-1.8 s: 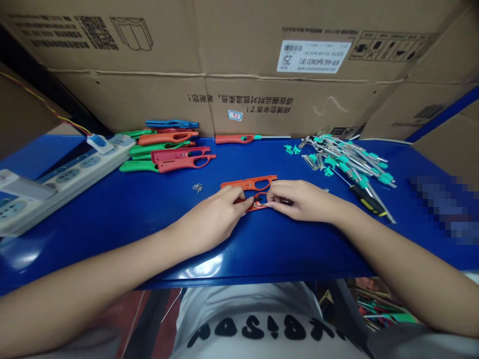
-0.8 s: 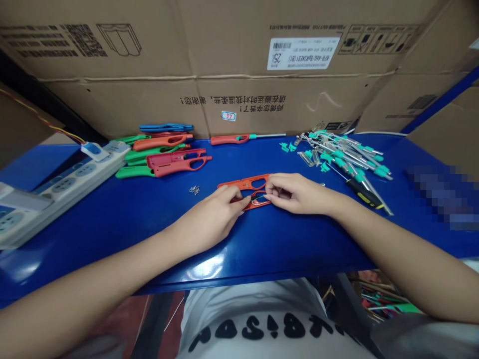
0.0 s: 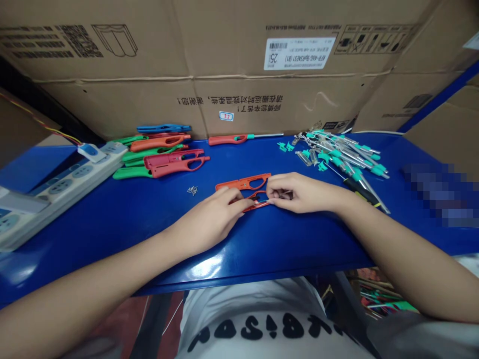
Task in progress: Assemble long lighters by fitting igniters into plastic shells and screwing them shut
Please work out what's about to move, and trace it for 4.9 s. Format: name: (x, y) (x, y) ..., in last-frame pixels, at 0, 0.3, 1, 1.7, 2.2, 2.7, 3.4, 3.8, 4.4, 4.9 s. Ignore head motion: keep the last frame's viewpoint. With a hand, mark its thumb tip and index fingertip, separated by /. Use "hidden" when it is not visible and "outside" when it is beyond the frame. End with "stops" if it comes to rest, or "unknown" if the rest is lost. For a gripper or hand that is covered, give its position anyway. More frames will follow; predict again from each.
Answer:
left hand: (244, 212)/(257, 206) (242, 213)/(260, 205) (237, 214)/(262, 205) (236, 215)/(261, 206) (237, 215)/(260, 206) (239, 212)/(259, 209) (233, 217)/(258, 209) (234, 218)/(257, 209) (238, 213)/(262, 209) (237, 214)/(262, 208)
right hand: (277, 201)/(277, 205) (272, 200)/(275, 202) (271, 201)/(267, 207) (266, 202)/(263, 198) (265, 203)/(268, 204) (267, 203)/(269, 204) (266, 206)/(271, 206) stops

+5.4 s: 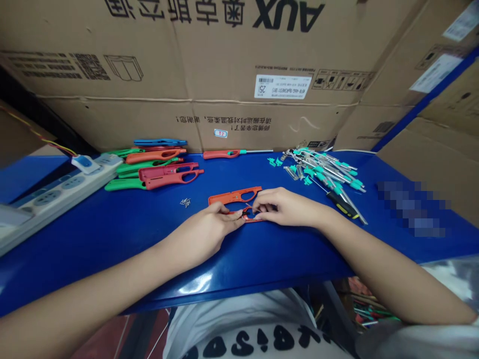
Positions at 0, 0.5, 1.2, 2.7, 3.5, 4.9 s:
teal plastic trigger: hidden hidden (281, 194) (280, 191) (258, 207) (248, 212)
left hand: (228, 226)/(251, 220) (229, 222)/(251, 215) (235, 236)/(256, 236) (238, 221)/(249, 214) (235, 220)/(243, 216) (234, 222)/(242, 215)
right hand: (256, 219)/(256, 216) (304, 180)/(311, 183) (282, 197)/(278, 194) (285, 200)/(291, 199) (268, 208)/(268, 212) (259, 214)/(261, 220)

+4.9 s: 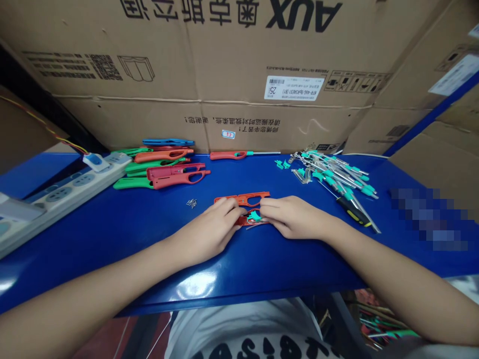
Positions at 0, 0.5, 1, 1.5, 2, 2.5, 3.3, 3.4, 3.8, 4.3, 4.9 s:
clear plastic gas tank: hidden hidden hidden hidden hidden hidden (259, 186) (246, 205) (232, 209) (239, 207) (243, 212)
left hand: (240, 225)/(249, 218) (240, 226)/(247, 220) (239, 230)/(246, 218) (244, 220)/(245, 225) (245, 225)/(243, 228) (245, 224)/(247, 215) (250, 218)/(253, 200) (250, 215)/(255, 205) (243, 199)/(241, 212) (249, 209)/(243, 222) (249, 210)/(244, 218)
right hand: (266, 218)/(268, 224) (265, 221)/(266, 226) (264, 223)/(256, 209) (257, 228)/(259, 218) (255, 225)/(267, 222) (285, 174)/(288, 183) (265, 196)/(271, 193) (253, 212)/(258, 207) (264, 230)/(259, 225) (257, 216)/(262, 215) (261, 224)/(258, 220)

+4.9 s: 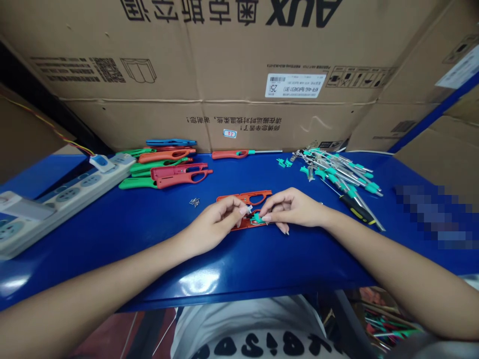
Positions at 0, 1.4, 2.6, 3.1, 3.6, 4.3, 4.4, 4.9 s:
clear plastic gas tank: (245, 210) (249, 217) (250, 218) (251, 218) (251, 217) (252, 213) stops
left hand: (251, 208)/(247, 217) (252, 216)/(250, 229) (253, 217)/(254, 229) (254, 219)/(253, 231) (254, 215)/(248, 231) stops
right hand: (263, 222)/(261, 218) (263, 219)/(257, 217) (264, 220)/(257, 218) (261, 218)/(261, 219) (256, 216)/(260, 218) (259, 205)/(265, 210) stops

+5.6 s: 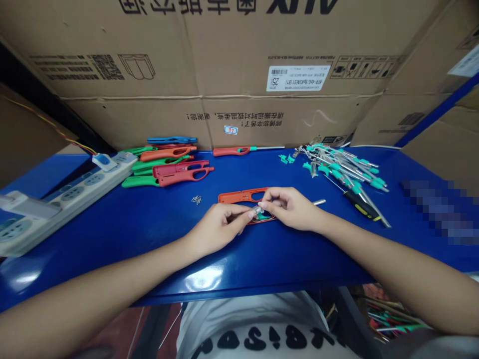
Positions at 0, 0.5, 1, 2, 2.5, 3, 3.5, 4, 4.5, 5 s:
clear plastic gas tank: (254, 211) (255, 207) (254, 207) (255, 210) (254, 209) (255, 211) (245, 215) (262, 255) (262, 255) (259, 251)
left hand: (258, 214)/(254, 230) (257, 210)/(253, 224) (256, 208)/(251, 223) (257, 210)/(254, 225) (255, 210)/(256, 222) (257, 211)/(250, 229) (252, 215)/(244, 217) (251, 227)/(241, 233) (264, 262)/(247, 245) (267, 267)/(249, 247)
right hand: (257, 206)/(264, 210) (260, 196)/(264, 208) (260, 200)/(262, 205) (258, 202)/(266, 206) (258, 202)/(260, 206) (256, 205)/(265, 209) (261, 191)/(262, 200) (262, 190)/(262, 199) (273, 202)/(272, 203) (285, 215)/(286, 212)

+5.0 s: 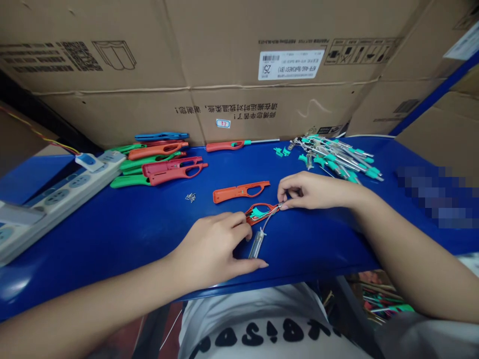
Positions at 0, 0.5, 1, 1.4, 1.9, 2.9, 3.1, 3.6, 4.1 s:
clear plastic gas tank: (256, 246) (243, 234) (246, 231) (249, 229) stops
left hand: (265, 262)/(246, 243) (244, 237)/(241, 234) (245, 234)/(243, 233) (243, 231)/(242, 229) (245, 229)/(244, 229) (243, 227)/(246, 225) stops
right hand: (281, 209)/(282, 206) (278, 207)/(282, 204) (276, 208)/(276, 203) (276, 207)/(276, 207) (277, 204)/(279, 209) (283, 203)/(287, 213) (287, 203)/(289, 214) (282, 204)/(289, 213) (281, 208)/(281, 214)

